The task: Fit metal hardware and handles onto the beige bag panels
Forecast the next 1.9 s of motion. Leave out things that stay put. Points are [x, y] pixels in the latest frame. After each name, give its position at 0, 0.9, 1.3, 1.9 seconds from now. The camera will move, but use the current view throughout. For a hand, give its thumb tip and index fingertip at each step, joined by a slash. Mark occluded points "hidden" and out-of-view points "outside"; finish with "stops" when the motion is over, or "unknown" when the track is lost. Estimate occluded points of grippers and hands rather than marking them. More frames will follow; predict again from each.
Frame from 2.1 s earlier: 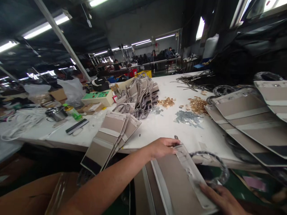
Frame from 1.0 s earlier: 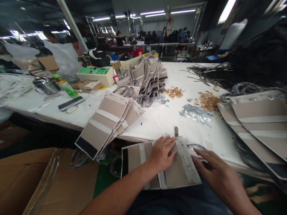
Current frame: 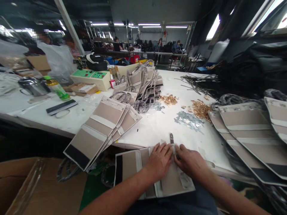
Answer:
dark metal hand tool: hidden [225, 141] [209, 142] [180, 144]
right hand: [177, 155]/[174, 149] [202, 129]/[204, 131] unknown

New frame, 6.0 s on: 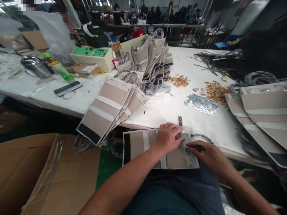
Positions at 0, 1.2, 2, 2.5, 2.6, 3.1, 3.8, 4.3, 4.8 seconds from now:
dark metal hand tool: [199, 148] [192, 144] [196, 149] [194, 149] [194, 150] [193, 150] [194, 150] [193, 150] [196, 151]

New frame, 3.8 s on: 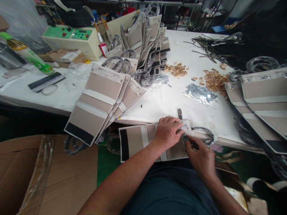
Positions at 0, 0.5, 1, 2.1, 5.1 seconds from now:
beige bag panel with ring handles: [157, 141] [157, 141] [156, 141] [159, 144] [167, 147]
left hand: [184, 131]/[182, 127] [184, 131]/[182, 127] [184, 132]/[182, 127] [183, 131]/[182, 126] [181, 122]/[174, 125]

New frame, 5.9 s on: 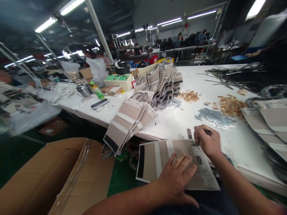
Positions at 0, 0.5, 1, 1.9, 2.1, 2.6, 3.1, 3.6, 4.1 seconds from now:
beige bag panel with ring handles: [175, 163] [167, 154] [167, 154] [175, 160] [174, 161] [172, 155] stops
dark metal hand tool: [204, 135] [202, 135] [200, 135] [206, 132] [205, 133] [215, 143] [213, 145] [210, 143] [204, 143]
small stack of beige bag panels: [128, 122] [128, 123] [127, 106] [127, 110] stops
left hand: [201, 205]/[198, 168] [115, 147]/[123, 147] [118, 119]/[119, 118] [156, 152]/[149, 146] [197, 196]/[198, 168] [190, 180]/[197, 159] stops
right hand: [194, 127]/[198, 138] [192, 129]/[198, 141] [189, 130]/[196, 140] [196, 125]/[200, 135] [197, 124]/[201, 135] [211, 130]/[219, 142] [216, 132]/[222, 142] [212, 132]/[220, 142] [195, 133]/[201, 146]

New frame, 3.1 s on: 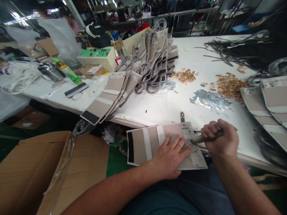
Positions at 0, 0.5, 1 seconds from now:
dark metal hand tool: [210, 137] [208, 135] [202, 137]
right hand: [216, 122]/[221, 132] [212, 122]/[219, 133] [192, 125]/[198, 140]

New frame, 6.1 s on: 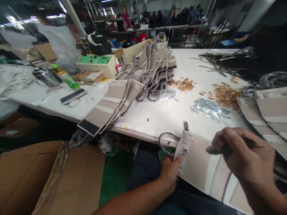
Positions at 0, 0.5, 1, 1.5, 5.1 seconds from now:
beige bag panel with ring handles: [220, 174] [224, 171] [229, 178] [225, 182] [209, 156]
dark metal hand tool: [233, 147] [201, 149] [195, 138] [206, 149] [209, 121]
left hand: [184, 155]/[185, 155] [185, 153]/[187, 154] [187, 158]/[187, 156] [187, 157]/[186, 156] [189, 155]/[188, 137]
right hand: [222, 130]/[221, 139] [209, 138]/[214, 151] [182, 128]/[187, 142] [197, 136]/[202, 151] [202, 120]/[200, 120]

